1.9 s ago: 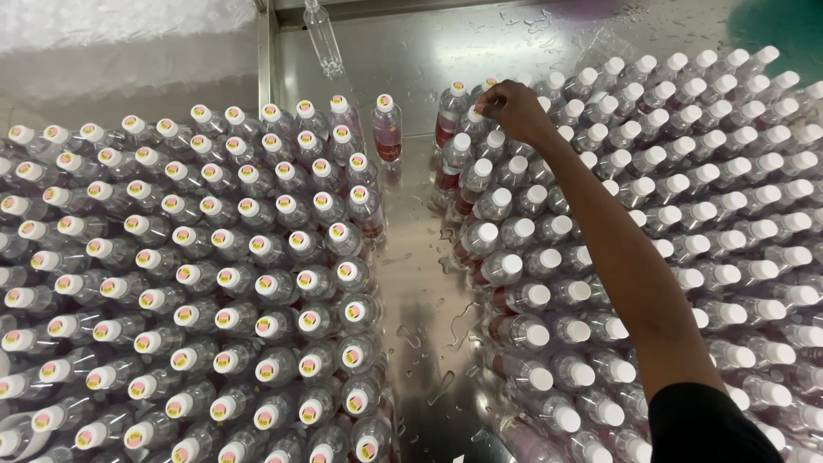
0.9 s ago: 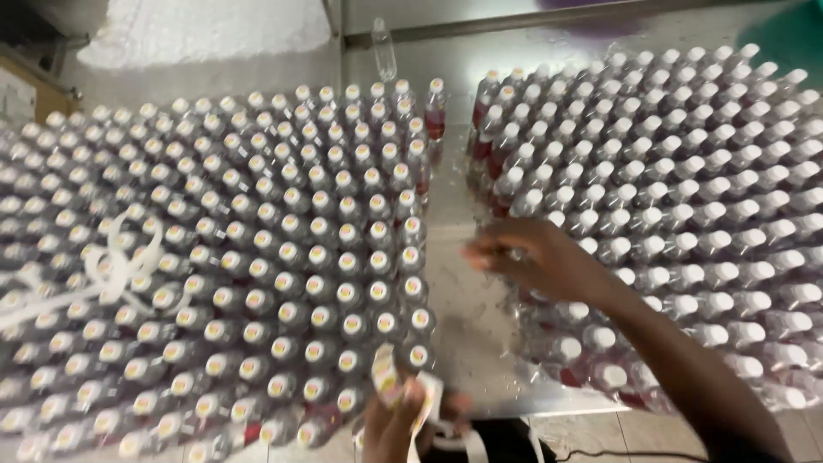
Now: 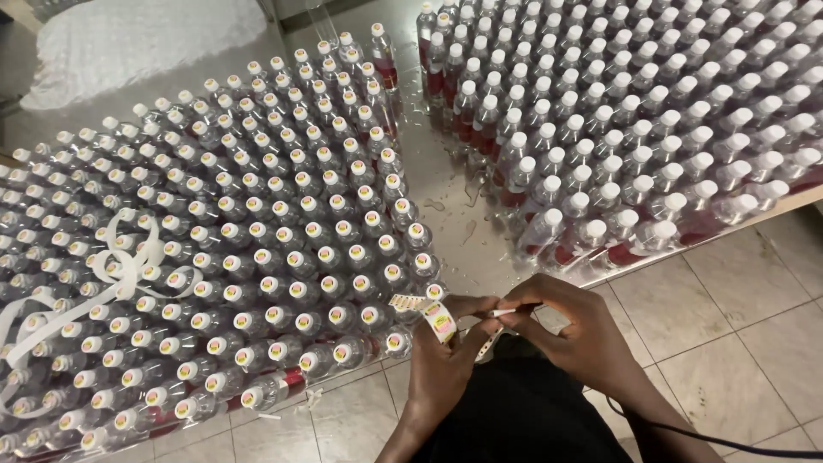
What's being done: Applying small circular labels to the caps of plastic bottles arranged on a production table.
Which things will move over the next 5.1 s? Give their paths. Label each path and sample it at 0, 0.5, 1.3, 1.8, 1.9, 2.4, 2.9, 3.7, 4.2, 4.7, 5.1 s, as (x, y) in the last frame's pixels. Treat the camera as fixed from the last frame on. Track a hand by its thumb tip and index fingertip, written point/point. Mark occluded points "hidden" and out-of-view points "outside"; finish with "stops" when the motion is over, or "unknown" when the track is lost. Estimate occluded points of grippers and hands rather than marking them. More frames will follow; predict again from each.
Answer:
strip of round labels: (440, 320) (448, 314) (472, 290) (478, 284) (480, 289) (477, 287) (480, 288) (504, 313) (564, 320) (590, 309) (579, 308)
round pink and yellow label: hidden hidden hidden hidden hidden hidden hidden (613, 223) (600, 226) stops
left hand: (496, 320)/(494, 301) (494, 312)/(494, 314) (521, 295)/(517, 299) (526, 292)/(517, 292) (530, 296)/(521, 269) (532, 296)/(516, 302) (537, 304)/(522, 272) (556, 327)/(541, 332) (624, 327)/(612, 337) (654, 313)/(636, 329) (638, 318)/(625, 329)
right hand: (502, 317)/(500, 310) (510, 315)/(510, 307) (539, 290)/(546, 264) (540, 295)/(545, 253) (541, 293)/(548, 251) (552, 302)/(562, 265) (548, 299)/(552, 264) (610, 228)/(617, 205) (606, 223)/(596, 203) (602, 225)/(592, 214) (616, 205)/(617, 190)

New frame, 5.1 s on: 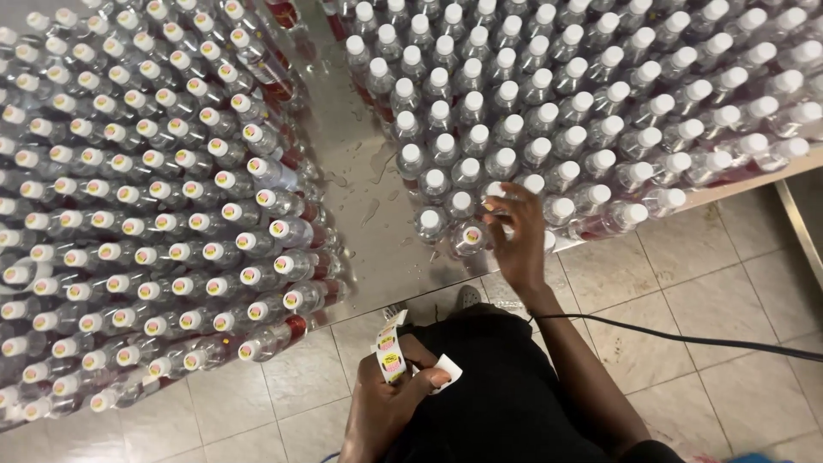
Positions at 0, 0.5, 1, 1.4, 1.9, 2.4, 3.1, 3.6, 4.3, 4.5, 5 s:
strip of round labels: (390, 356) (388, 353) (390, 353) (391, 351) (405, 348) (396, 358) (395, 346) (368, 323) stops
round pink and yellow label: (489, 219) (509, 223) (508, 219) (508, 227) stops
left hand: (446, 371)/(432, 381) (438, 376)/(429, 380) (442, 378)/(429, 380) (442, 377)/(430, 379) (454, 375)/(443, 378) (449, 378)/(441, 382) (446, 360)/(442, 362) (418, 315)/(404, 335) (420, 316)/(413, 314) (420, 321)/(410, 319) (422, 322)/(416, 313)
right hand: (487, 215)/(489, 199) (508, 223)/(513, 201) (511, 211)/(517, 187) (550, 239)/(563, 217) (545, 237)/(555, 214) (504, 201)/(504, 196) (497, 189)/(495, 183) (425, 346)/(416, 308) (427, 312)/(424, 304) (422, 330)/(418, 311) (428, 316)/(425, 287)

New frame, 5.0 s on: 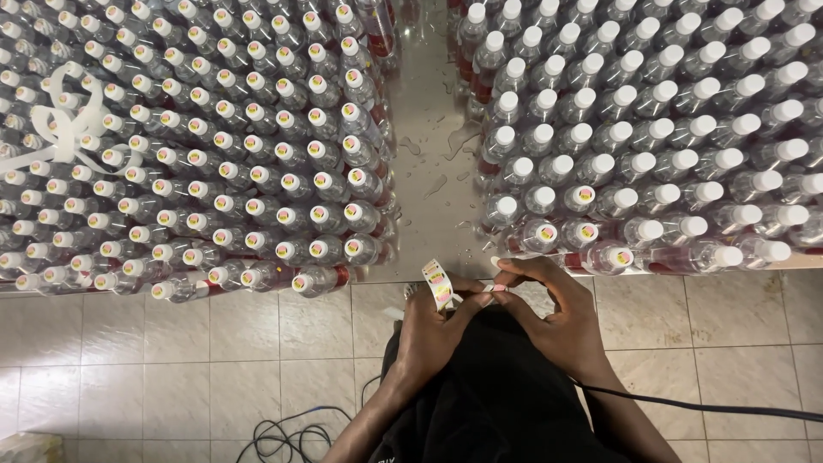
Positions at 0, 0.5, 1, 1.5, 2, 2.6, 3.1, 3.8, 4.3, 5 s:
strip of round labels: (440, 286) (446, 284) (481, 287) (512, 290) (457, 251) (456, 225) (449, 226) (449, 221) (449, 226) (443, 202)
left hand: (490, 296)/(483, 286) (501, 305)/(483, 306) (530, 294)/(527, 284) (555, 292)/(550, 295) (500, 255)/(499, 265) (500, 231)/(494, 243) (492, 226)/(489, 235) (494, 226)/(489, 238) (492, 231)/(486, 240) (489, 198)/(481, 217)
right hand: (498, 292)/(504, 262) (510, 309)/(522, 246) (548, 293)/(569, 234) (585, 271)/(590, 220) (545, 194)/(552, 144) (549, 177)/(556, 140) (512, 202)/(512, 170) (506, 196)/(503, 171) (527, 164)/(528, 167) (528, 159)/(518, 159)

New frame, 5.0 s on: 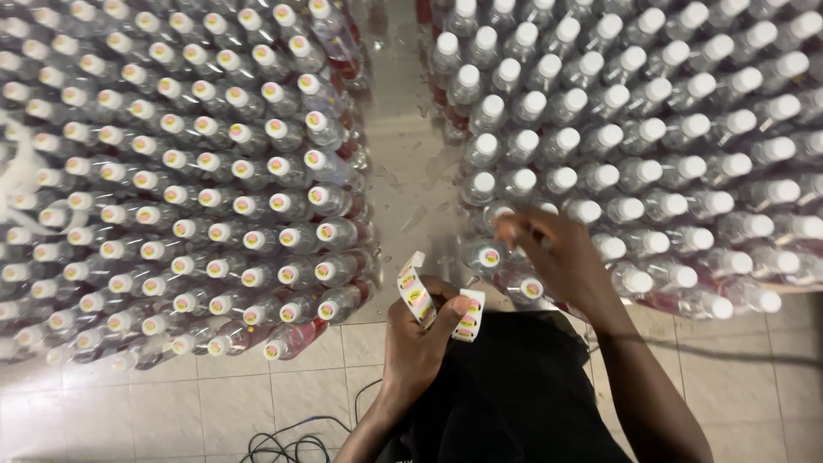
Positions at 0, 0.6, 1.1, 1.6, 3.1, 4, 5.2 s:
strip of round labels: (418, 298) (428, 309) (422, 311) (428, 305) (461, 291) (444, 288) (448, 281)
left hand: (467, 298)/(460, 309) (481, 312)/(479, 302) (494, 323)/(464, 339) (490, 311)/(481, 313) (526, 316)/(515, 282) (496, 305)/(483, 310) (492, 294)/(480, 303)
right hand: (509, 228)/(498, 222) (492, 309)/(488, 294) (493, 336)/(498, 311) (507, 315)/(518, 289) (538, 313)/(545, 277) (619, 241)/(633, 209) (668, 242)/(692, 221)

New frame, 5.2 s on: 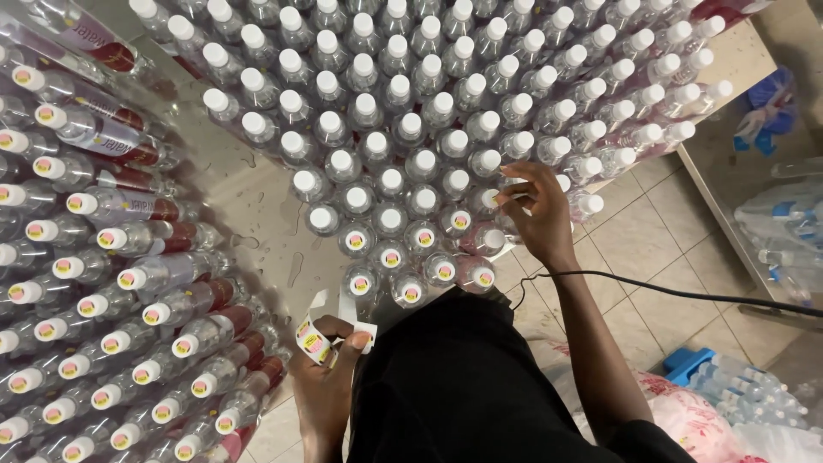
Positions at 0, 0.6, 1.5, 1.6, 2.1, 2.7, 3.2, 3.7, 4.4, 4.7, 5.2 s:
strip of round labels: (315, 342) (320, 340) (325, 334) (325, 334) (329, 337) (319, 356) (316, 345) (298, 356) (252, 345) (195, 391) (254, 389)
piece of white backing paper: hidden hidden hidden hidden hidden hidden hidden hidden (344, 272) (325, 297) (317, 288)
round pink and yellow label: hidden hidden hidden hidden (506, 220) (465, 176) (458, 174) (462, 179) stops
left hand: (361, 332)/(359, 343) (368, 330)/(362, 343) (372, 324)/(361, 330) (371, 323)/(361, 329) (378, 328)/(371, 342) (370, 342)/(362, 357) (362, 332)/(356, 345) (357, 335)/(343, 322) (272, 327)/(278, 307) (197, 414)/(248, 315) (149, 391)/(194, 340)
right hand: (498, 199)/(505, 174) (497, 190)/(510, 161) (501, 239)/(494, 219) (499, 239)/(501, 212) (502, 220)/(505, 205) (463, 176)/(467, 177) (451, 171)/(459, 183) (352, 337)/(339, 328) (343, 294)/(345, 281) (322, 338)/(318, 292) (338, 405)/(336, 355)

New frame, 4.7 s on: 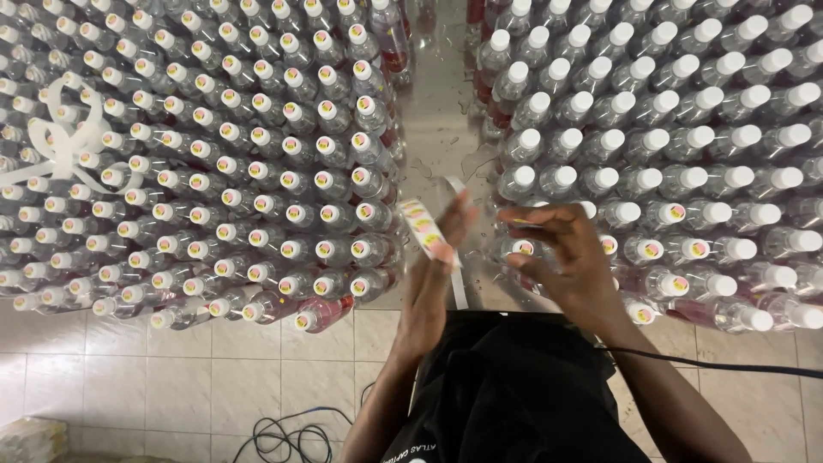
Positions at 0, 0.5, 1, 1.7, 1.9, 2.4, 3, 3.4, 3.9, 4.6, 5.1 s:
strip of round labels: (426, 231) (431, 268) (395, 274) outside outside outside (759, 459) outside (738, 412) (733, 408) (678, 426)
left hand: (443, 243)/(477, 205) (391, 214)/(428, 200) (358, 215)/(377, 193) outside outside outside (764, 448)/(736, 432) (766, 445)/(738, 391) (733, 407)/(720, 391) (731, 410)/(721, 380) (692, 411)/(670, 395)
right hand: (508, 261)/(529, 223) (469, 327)/(487, 288) (455, 383)/(459, 333) outside outside outside (757, 458)/outside (765, 420)/outside (750, 408)/outside (747, 406)/outside (797, 308)/outside

